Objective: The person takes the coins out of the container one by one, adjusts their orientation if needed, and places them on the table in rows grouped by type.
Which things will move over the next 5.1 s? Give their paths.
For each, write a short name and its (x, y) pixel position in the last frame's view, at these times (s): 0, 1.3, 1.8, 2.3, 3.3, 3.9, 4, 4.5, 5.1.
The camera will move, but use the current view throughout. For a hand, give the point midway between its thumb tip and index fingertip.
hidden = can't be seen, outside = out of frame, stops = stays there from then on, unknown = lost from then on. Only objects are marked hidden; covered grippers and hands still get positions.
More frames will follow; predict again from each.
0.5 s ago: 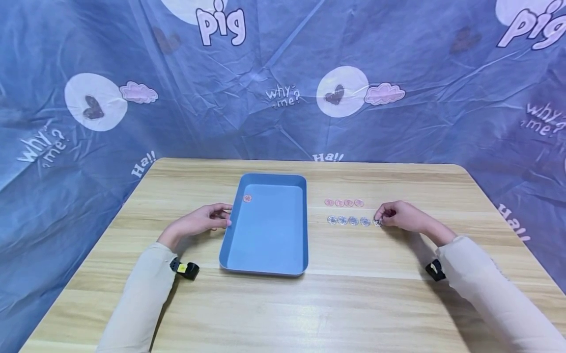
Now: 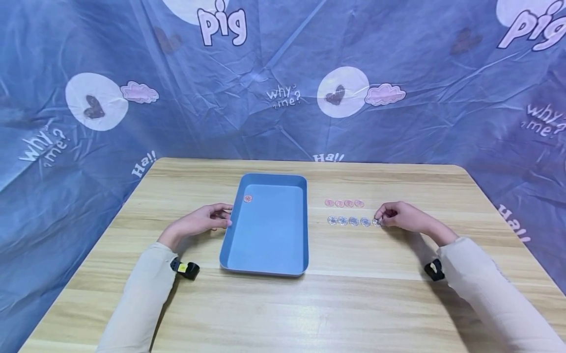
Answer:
right hand: (386, 224) (361, 175) (314, 175) (276, 175) (252, 189) (252, 196) (251, 196) (250, 200) (251, 202)

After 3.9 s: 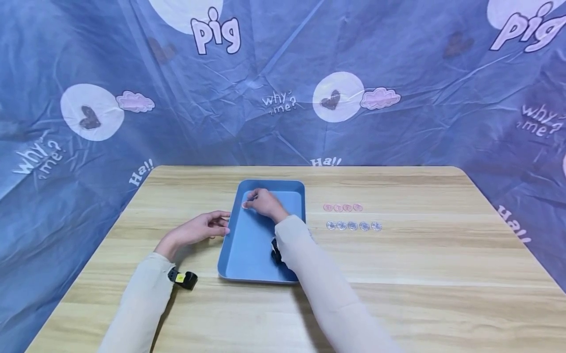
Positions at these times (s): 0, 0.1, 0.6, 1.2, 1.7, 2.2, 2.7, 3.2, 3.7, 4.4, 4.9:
small pink coin: (246, 205) (245, 205) (246, 205) (246, 206) (248, 208) (246, 200) (249, 191) (271, 184) (300, 182) (351, 192) (368, 204)
right hand: (249, 202) (249, 202) (247, 206) (249, 208) (256, 208) (254, 201) (254, 192) (277, 185) (307, 185) (358, 195) (377, 205)

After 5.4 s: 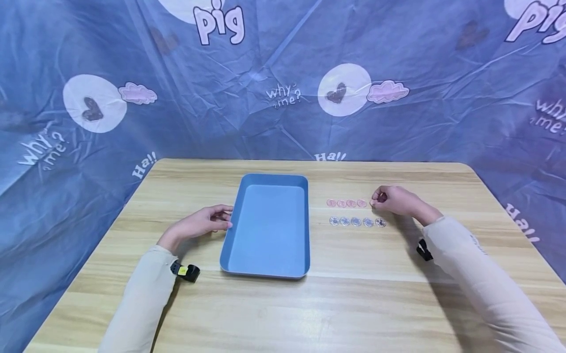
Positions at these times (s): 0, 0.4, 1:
left hand: (237, 219) (237, 218) (232, 207)
right hand: (380, 205) (379, 206) (393, 192)

